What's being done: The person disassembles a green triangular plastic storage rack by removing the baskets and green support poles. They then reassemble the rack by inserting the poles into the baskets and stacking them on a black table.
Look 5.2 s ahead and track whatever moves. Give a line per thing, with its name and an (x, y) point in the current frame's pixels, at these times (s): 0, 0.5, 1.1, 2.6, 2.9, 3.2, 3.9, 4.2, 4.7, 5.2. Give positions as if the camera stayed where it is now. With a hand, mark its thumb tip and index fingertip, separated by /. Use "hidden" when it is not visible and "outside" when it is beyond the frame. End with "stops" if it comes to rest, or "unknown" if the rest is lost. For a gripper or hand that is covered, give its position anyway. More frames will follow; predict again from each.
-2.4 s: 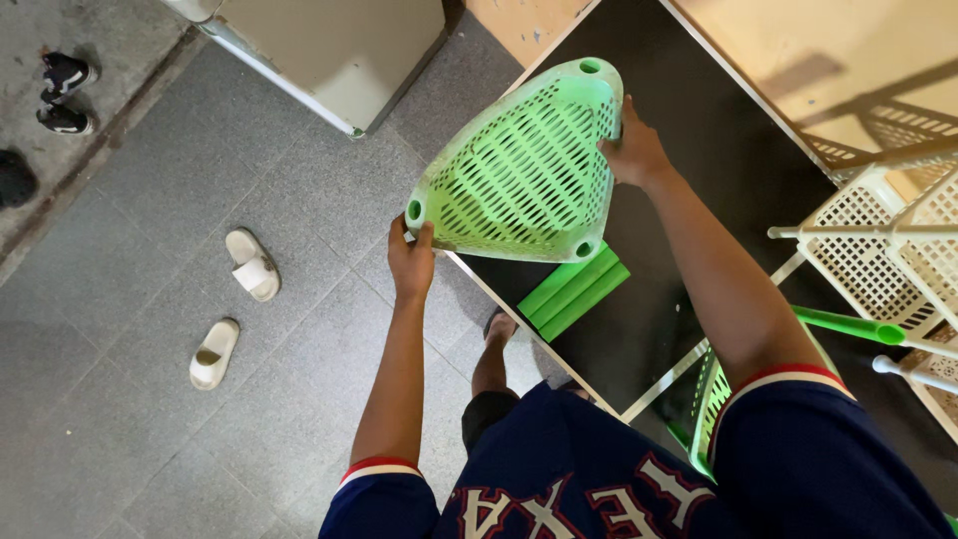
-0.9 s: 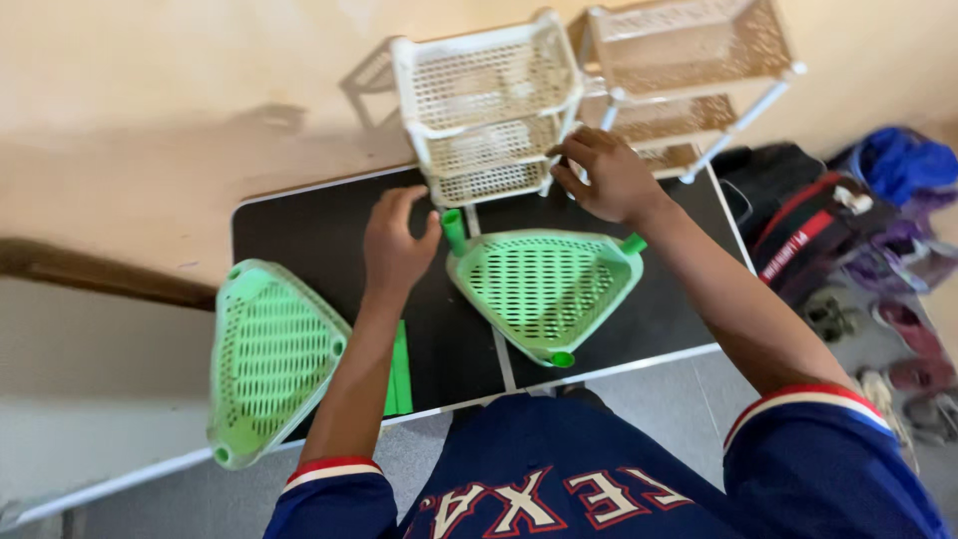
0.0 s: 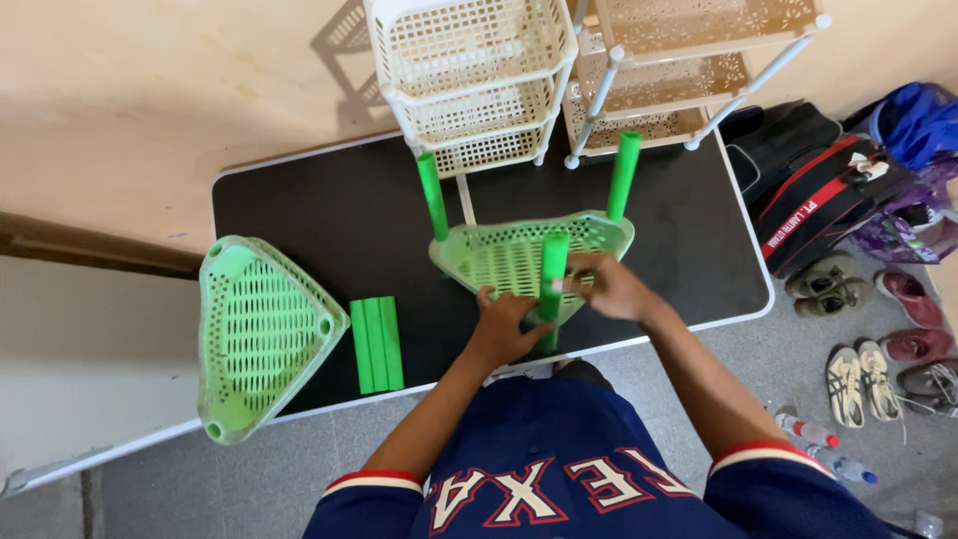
green triangular basket with legs: (527, 266) (521, 283) (530, 258) (474, 307) (464, 310) (459, 312) (468, 317) (490, 301) (533, 255) (529, 262)
green plastic pole: (552, 275) (546, 232) (545, 206) (477, 322) (473, 327) (467, 330) (461, 240) (471, 212) (495, 209) (518, 188)
green plastic pole: (433, 196) (437, 222) (431, 166) (391, 167) (369, 178) (366, 183) (348, 237) (387, 219) (443, 174) (442, 210)
green plastic pole: (623, 177) (609, 195) (642, 172) hidden hidden hidden (553, 234) (575, 227) (651, 155) (649, 181)
left hand: (552, 333)/(541, 308) (587, 314)/(549, 291) (556, 294)/(536, 275) (497, 376)/(481, 344) (492, 383)/(472, 354) (485, 387)/(465, 358) (485, 357)/(467, 333) (521, 349)/(507, 327) (567, 335)/(554, 302) (565, 355)/(560, 312)
right hand: (556, 286)/(547, 275) (546, 229)/(538, 231) (541, 200)/(536, 198) (524, 307)/(495, 273) (521, 321)/(500, 280) (519, 325)/(506, 279) (547, 194)/(523, 158) (545, 198)/(523, 164) (540, 218)/(523, 188) (533, 217)/(528, 180)

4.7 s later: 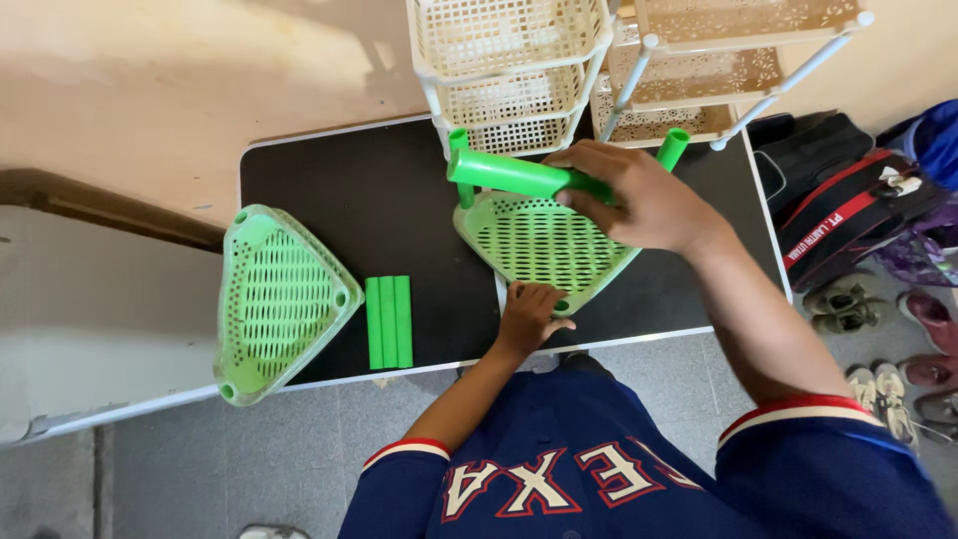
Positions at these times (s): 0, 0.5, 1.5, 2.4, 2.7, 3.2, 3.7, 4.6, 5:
green triangular basket with legs: (545, 247) (541, 254) (556, 251) (556, 251) (556, 251) (556, 251) (556, 251) (570, 250) (585, 257)
green plastic pole: (524, 178) (542, 162) (431, 210) (408, 275) (422, 307) (415, 320) (417, 315) (426, 306) (426, 306)
green plastic pole: (461, 162) (457, 198) (447, 199) (447, 199) (447, 199) (447, 199) (447, 199) (481, 204) (534, 218)
green plastic pole: (669, 153) (665, 181) (659, 189) (659, 189) (659, 189) (659, 189) (659, 189) (681, 184) (727, 223)
left hand: (575, 327)/(564, 294) (571, 348)/(569, 305) (449, 262)/(439, 252) (427, 319)/(408, 295) (424, 330)/(420, 315) (430, 357)/(409, 339) (429, 343)/(414, 343) (497, 231)/(479, 212) (521, 223)/(505, 202)
right hand: (561, 200)/(546, 169) (554, 200)/(550, 163) (430, 239)/(432, 218) (421, 281)/(409, 267) (437, 310)/(422, 296) (421, 332)/(415, 310) (422, 338)/(416, 312) (620, 258)/(672, 237) (618, 272)/(679, 265)

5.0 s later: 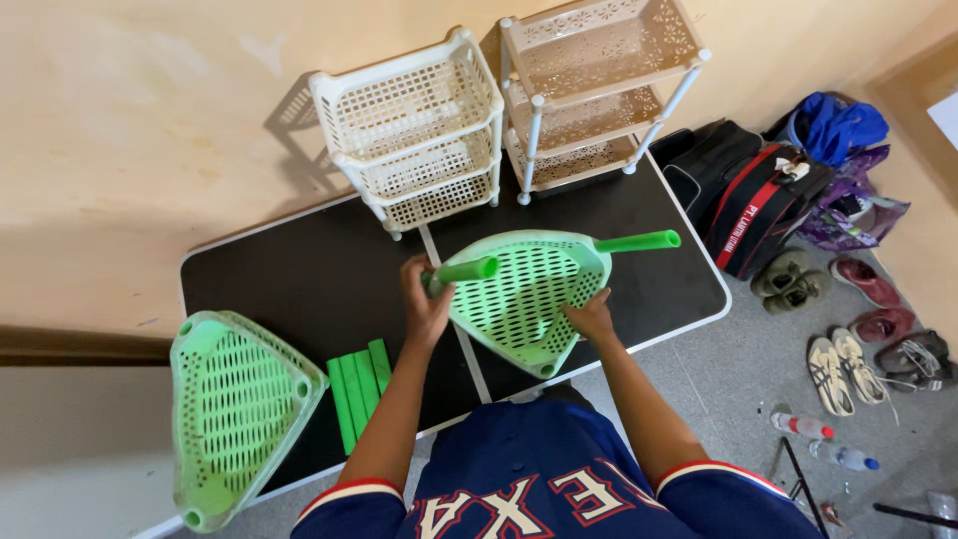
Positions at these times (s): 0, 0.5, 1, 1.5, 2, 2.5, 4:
green triangular basket with legs: (524, 296) (538, 290) (538, 297) (529, 289) (534, 286) (535, 295) (499, 297)
green plastic pole: (463, 273) (570, 268) (559, 265) (544, 266) (540, 273) (540, 275) (561, 266)
green plastic pole: (638, 243) (639, 254) (638, 249) (637, 243) (636, 237) (677, 255) hidden
left hand: (453, 280)/(432, 263) (513, 270)/(519, 249) (515, 267)/(521, 247) (506, 264)/(506, 244) (505, 266)/(505, 246) (501, 276)/(505, 257) (435, 274)/(431, 259)
right hand: (559, 304)/(614, 285) (609, 247)/(592, 255) (571, 277)/(570, 249) (559, 283)/(558, 249) (550, 292)/(554, 259) (553, 295)/(552, 262) (575, 280)/(582, 245)

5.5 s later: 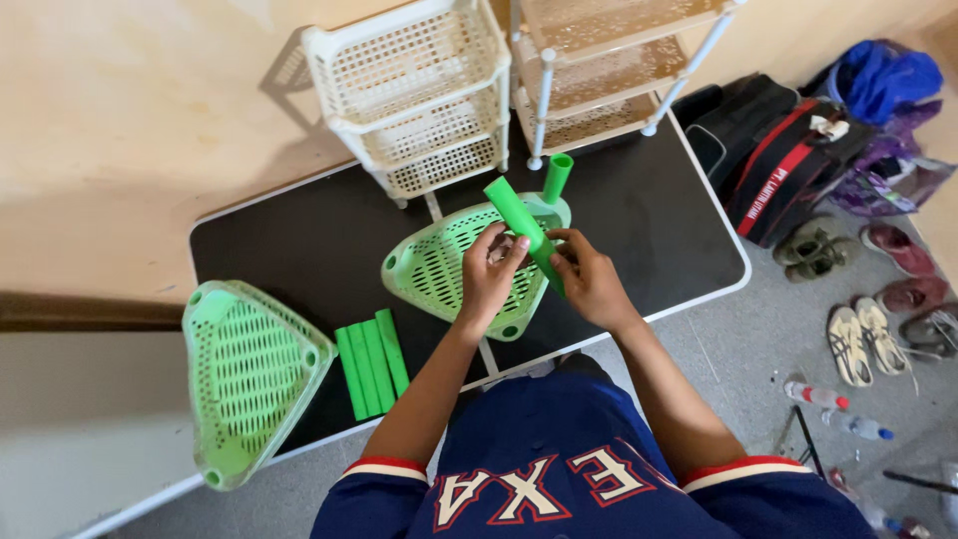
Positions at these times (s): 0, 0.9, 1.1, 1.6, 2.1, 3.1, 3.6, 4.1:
green triangular basket with legs: (464, 269) (464, 269) (464, 269) (464, 269) (464, 269) (464, 269) (462, 277) (444, 277)
green plastic pole: (528, 235) (673, 255) (670, 255) (669, 246) (674, 234) (622, 301) stops
green plastic pole: (555, 178) (555, 178) (555, 178) (555, 178) (555, 178) (555, 178) (526, 186) (479, 196)
left hand: (526, 243)/(522, 227) (648, 305)/(636, 273) (647, 312)/(638, 279) (661, 309)/(648, 276) (633, 293)/(634, 275) (491, 302)/(480, 279) (477, 345)/(487, 318) (375, 283)/(396, 258)
right hand: (551, 256)/(550, 235) (660, 299)/(669, 277) (653, 301)/(667, 279) (650, 293)/(668, 268) (636, 282)/(652, 258) (527, 225)/(552, 191) (523, 196)/(524, 173) (466, 190)/(478, 142)

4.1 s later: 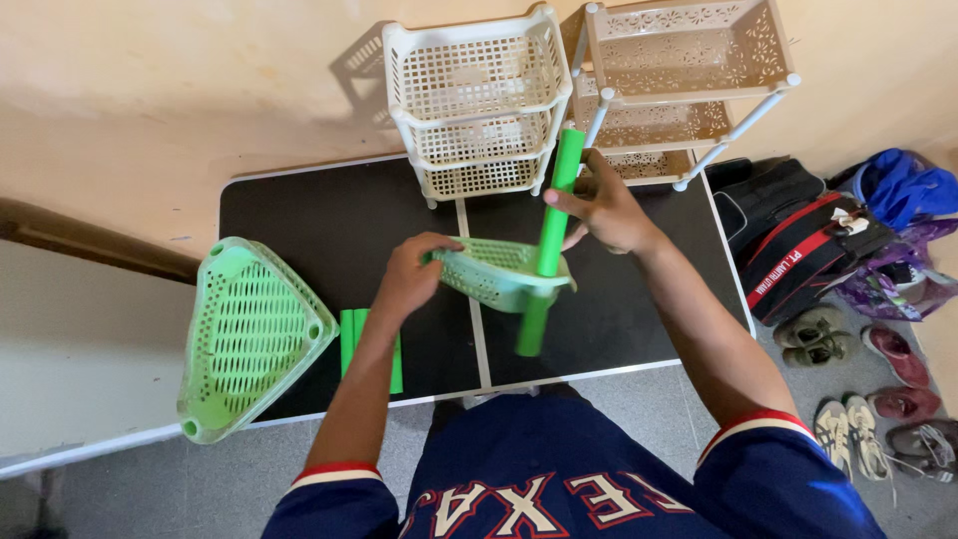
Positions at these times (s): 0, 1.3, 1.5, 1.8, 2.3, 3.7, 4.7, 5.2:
green triangular basket with legs: (497, 274) (511, 296) (504, 292) (505, 299) (513, 308) (515, 271) (524, 284) (524, 284)
green plastic pole: (560, 202) (567, 215) (566, 227) (571, 232) (585, 234) (573, 219) (548, 241) (619, 267)
left hand: (434, 264)/(458, 244) (511, 276)/(483, 222) (507, 275)/(481, 222) (508, 279)/(482, 227) (514, 289)/(490, 232) (448, 305)/(425, 287) (514, 280)/(506, 261) (597, 241)/(589, 224)
right hand: (551, 194)/(567, 151) (543, 259)/(488, 237) (542, 267)/(489, 239) (536, 265)/(492, 239) (537, 283)/(504, 248) (569, 223)/(561, 192) (571, 244)/(567, 220) (652, 296)/(654, 283)

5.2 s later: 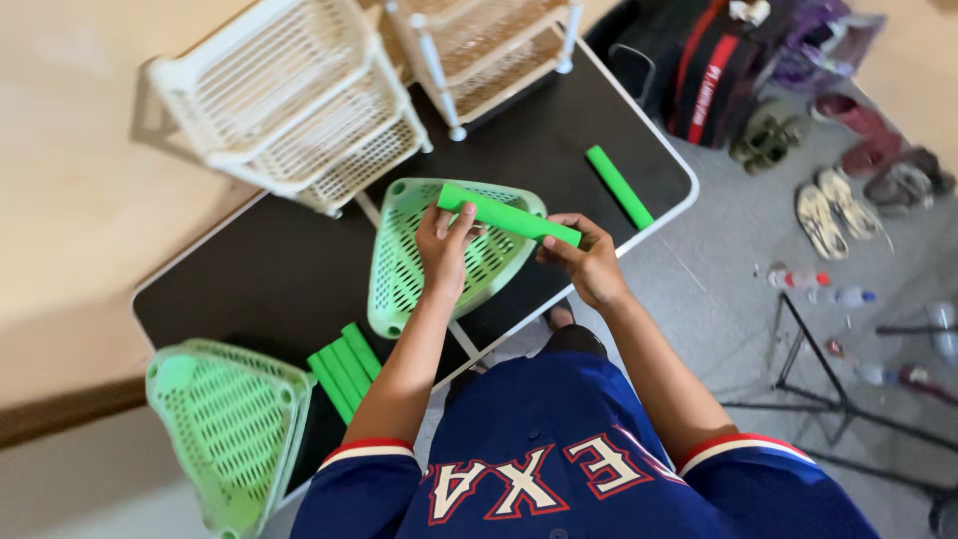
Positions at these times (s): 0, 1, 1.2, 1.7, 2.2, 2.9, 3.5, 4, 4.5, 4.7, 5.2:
green triangular basket with legs: (443, 255) (443, 255) (443, 255) (443, 255) (443, 255) (443, 255) (427, 272) (425, 272) (440, 294) (441, 291) (435, 281)
green plastic pole: (620, 187) (619, 194) (619, 195) (617, 190) (610, 189) (585, 222) stops
green plastic pole: (510, 217) (599, 217) (606, 214) (606, 199) (602, 201) (572, 234) stops
left hand: (468, 208)/(456, 191) (599, 231)/(586, 223) (606, 226)/(592, 217) (610, 219)/(588, 195) (609, 217)/(571, 197) (422, 258)/(420, 252) (352, 327)/(349, 321) (348, 360)/(338, 350) (353, 352)/(356, 350) (352, 343)/(356, 338) (358, 325)/(359, 312)
right hand: (549, 237)/(546, 221) (632, 211)/(634, 188) (627, 219)/(629, 199) (625, 215)/(627, 195) (624, 208)/(629, 188) (521, 199)/(518, 192) (493, 224)/(486, 210) (523, 234)/(517, 226) (518, 228)/(516, 228) (514, 243)/(511, 230) (489, 249)/(496, 234)

